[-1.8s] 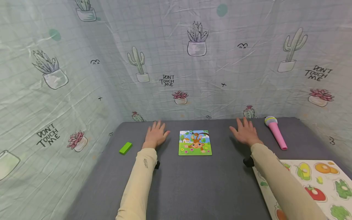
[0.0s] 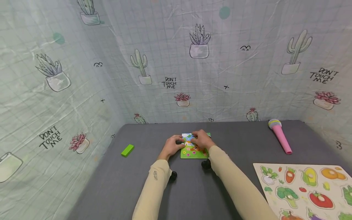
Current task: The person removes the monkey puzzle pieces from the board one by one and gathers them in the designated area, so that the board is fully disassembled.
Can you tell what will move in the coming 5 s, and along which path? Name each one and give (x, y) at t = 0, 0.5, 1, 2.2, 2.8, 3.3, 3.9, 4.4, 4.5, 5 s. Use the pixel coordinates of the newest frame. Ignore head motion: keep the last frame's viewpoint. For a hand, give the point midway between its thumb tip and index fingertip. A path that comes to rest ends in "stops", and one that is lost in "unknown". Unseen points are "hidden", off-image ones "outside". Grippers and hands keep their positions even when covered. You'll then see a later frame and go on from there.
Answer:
puzzle corner piece with sky and leaves: (188, 137) (188, 137) (188, 137) (187, 136) (202, 129) (217, 131) stops
right hand: (191, 137) (190, 138) (190, 138) (187, 136) (203, 129) (217, 132) stops

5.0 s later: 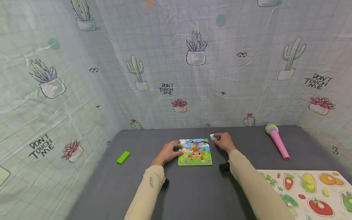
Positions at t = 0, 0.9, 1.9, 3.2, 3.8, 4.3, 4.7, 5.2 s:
puzzle edge piece with monkey tail: (195, 144) (195, 144) (195, 144) (195, 144) (194, 143) (195, 143) (196, 142) (208, 139)
right hand: (214, 139) (209, 138) (188, 146) (189, 146) (192, 145) (193, 144) (195, 142) (209, 138)

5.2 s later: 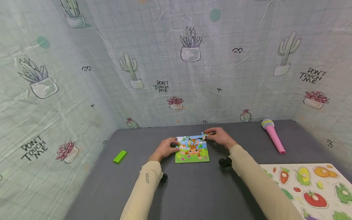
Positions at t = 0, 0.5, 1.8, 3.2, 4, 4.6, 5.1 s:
puzzle edge piece with monkey tail: (205, 136) (220, 133) stops
right hand: (205, 135) (222, 133) (225, 135) (198, 143) (195, 146) stops

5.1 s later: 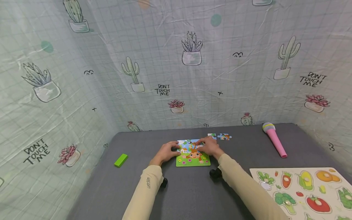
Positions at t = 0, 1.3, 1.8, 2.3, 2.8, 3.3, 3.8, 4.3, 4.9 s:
puzzle corner piece with dark branch: (200, 144) (226, 135) (240, 137) stops
right hand: (196, 148) (227, 134) (240, 136) (240, 136) (239, 138) (239, 138) (211, 137) (187, 150) (182, 151)

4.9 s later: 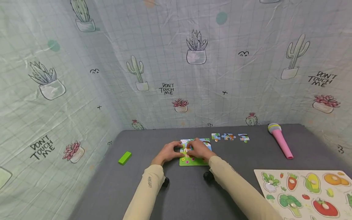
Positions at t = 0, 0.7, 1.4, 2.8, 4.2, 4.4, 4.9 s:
puzzle edge piece with little house: (186, 150) (187, 149) (197, 144) (220, 147) stops
right hand: (186, 151) (186, 152) (194, 145) (221, 148) (216, 146) (206, 146) (195, 150)

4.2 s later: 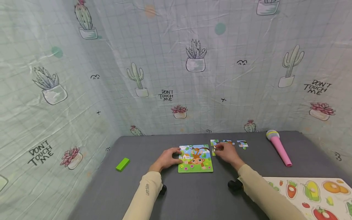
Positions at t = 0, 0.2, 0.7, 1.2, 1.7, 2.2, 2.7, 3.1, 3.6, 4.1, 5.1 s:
puzzle piece with orange monkey head: (195, 157) (195, 157) (195, 157) (194, 157) (195, 156) (194, 155) (195, 155) (195, 155) (212, 148) (229, 149) (232, 154)
right hand: (214, 151) (205, 151) (195, 155) (192, 158) (191, 158) (191, 158) (191, 158) (191, 158) (209, 148) (228, 147) (230, 154)

